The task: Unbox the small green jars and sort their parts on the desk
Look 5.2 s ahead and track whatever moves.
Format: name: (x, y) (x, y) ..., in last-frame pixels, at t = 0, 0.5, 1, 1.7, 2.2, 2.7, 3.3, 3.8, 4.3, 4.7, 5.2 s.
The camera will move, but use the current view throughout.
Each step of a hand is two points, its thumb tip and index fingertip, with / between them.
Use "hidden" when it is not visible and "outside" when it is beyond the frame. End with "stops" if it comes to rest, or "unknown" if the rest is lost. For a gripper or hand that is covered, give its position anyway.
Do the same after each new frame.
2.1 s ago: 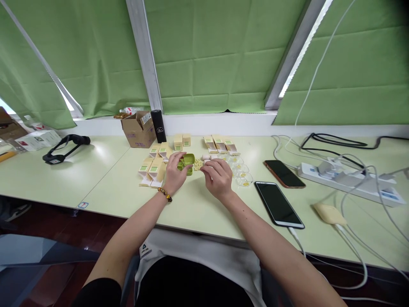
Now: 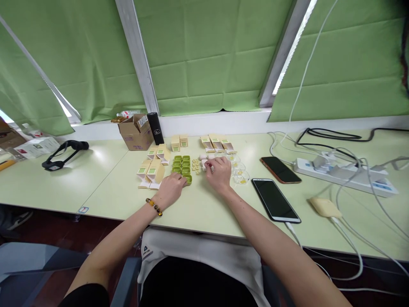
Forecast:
small yellow carton: (184, 142) (184, 142) (184, 142) (184, 142) (184, 142) (184, 142) (191, 145) (199, 145) (199, 163) (199, 160) (190, 159)
left hand: (185, 182)/(184, 186) (184, 182)/(183, 186) (182, 182)/(182, 182) (183, 180)/(181, 183) (178, 147)/(179, 141) (183, 147)/(184, 138) (190, 148)/(188, 141) (196, 143)/(195, 135) (189, 162)/(186, 154) (197, 169)/(193, 156) (196, 169)/(193, 156)
right hand: (207, 164)/(205, 166) (206, 165)/(204, 167) (205, 166)/(203, 168) (203, 167)/(201, 171) (191, 182)/(191, 186) (185, 193)/(189, 196) (187, 190)/(191, 194) (207, 162)/(207, 157) (202, 163)/(199, 159) (198, 167)/(206, 154) (197, 171)/(197, 155)

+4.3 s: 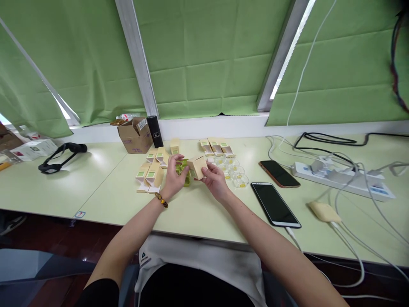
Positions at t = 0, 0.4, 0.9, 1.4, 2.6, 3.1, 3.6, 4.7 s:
small yellow carton: (199, 167) (199, 164) (190, 163) (184, 164) (196, 172) (195, 171) (196, 170) (189, 170)
left hand: (189, 166)/(186, 158) (196, 173)/(193, 159) (196, 173)/(193, 159) (189, 169)/(183, 160) (189, 176)/(197, 166) (191, 177)/(191, 165) (191, 177)/(193, 160) (186, 174)/(195, 161)
right hand: (202, 167)/(199, 162) (198, 171)/(206, 157) (197, 175)/(197, 159) (209, 169)/(205, 164) (200, 179)/(198, 162) (207, 170)/(215, 156) (211, 169)/(202, 162) (202, 166)/(205, 169)

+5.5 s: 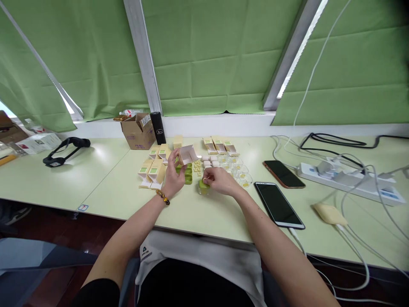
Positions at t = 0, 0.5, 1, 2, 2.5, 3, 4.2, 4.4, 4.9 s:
small yellow carton: (187, 155) (188, 156) (199, 158) (197, 158) (200, 159) (201, 162) (197, 167) (198, 166) (189, 137)
left hand: (185, 165)/(176, 149) (182, 159)/(188, 155) (187, 162)/(188, 154) (195, 175)/(191, 158) (196, 171)/(195, 158) (200, 174)/(194, 158) (182, 167)/(186, 169) (184, 166)/(186, 168) (189, 137)/(186, 142)
right hand: (206, 180)/(207, 181) (203, 166)/(202, 166) (203, 164)/(201, 163) (200, 165)/(202, 162) (203, 162)/(203, 162) (204, 162)/(202, 160) (200, 171)/(203, 161) (201, 169)/(203, 164) (203, 167)/(203, 165)

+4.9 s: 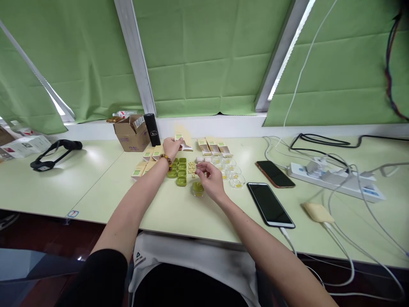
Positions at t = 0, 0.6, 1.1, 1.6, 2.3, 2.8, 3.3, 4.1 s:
small yellow carton: (183, 139) (194, 146) stops
green jar base: (197, 187) (197, 187) (197, 187) (199, 184) (191, 166) (193, 163) (193, 166) (194, 169)
clear plastic jar cover: (197, 192) (197, 192) (197, 192) (198, 190) (194, 168) (195, 168) (193, 171) (190, 173)
left hand: (182, 139)/(180, 144) (195, 147)/(190, 145) (192, 152)/(195, 147) (199, 191)/(200, 180) (187, 164)/(190, 161) (194, 171)/(192, 159) (196, 174)/(190, 160) (197, 176)/(197, 163)
right hand: (196, 170)/(197, 167) (199, 168)/(199, 166) (213, 161)/(210, 159) (207, 160)/(205, 160) (199, 168)/(197, 168) (195, 171)/(202, 163) (196, 174)/(200, 162) (198, 168)/(201, 170)

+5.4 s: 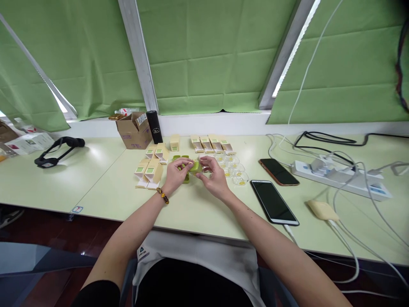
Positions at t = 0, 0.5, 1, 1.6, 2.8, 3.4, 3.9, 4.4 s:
green jar base: (194, 166) (180, 157) (181, 157) (182, 158) (192, 163) stops
clear plastic jar cover: (199, 166) (202, 163) (218, 164) (229, 178) stops
white inner jar pod: hidden (185, 157) (185, 157) (187, 158) (197, 160) (194, 163) (195, 161) (198, 164)
left hand: (194, 163)/(193, 166) (178, 152)/(177, 157) (181, 156)/(179, 158) (183, 157)/(180, 158) (193, 164)/(193, 158) (198, 168)/(197, 157) stops
right hand: (196, 174)/(201, 160) (202, 168)/(207, 156) (225, 169)/(223, 170) (238, 181)/(235, 184) (197, 168)/(198, 154) (201, 166)/(204, 158) (200, 168)/(196, 155) (200, 169)/(195, 158)

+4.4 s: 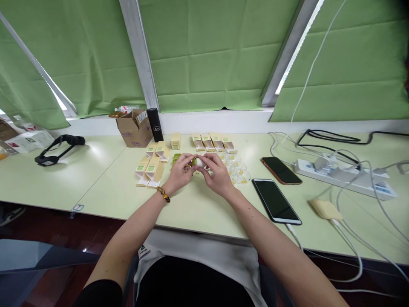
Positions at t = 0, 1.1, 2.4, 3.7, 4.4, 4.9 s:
white inner jar pod: (199, 162) (199, 163) (216, 153) (206, 170) (207, 172) (208, 173)
left hand: (198, 165)/(199, 156) (193, 164)/(199, 158) (192, 161)/(189, 151) stops
right hand: (201, 167)/(196, 157) (199, 167)/(195, 159) (221, 151)/(214, 152) (212, 174)/(201, 165) (213, 177)/(205, 169) (218, 171)/(209, 164)

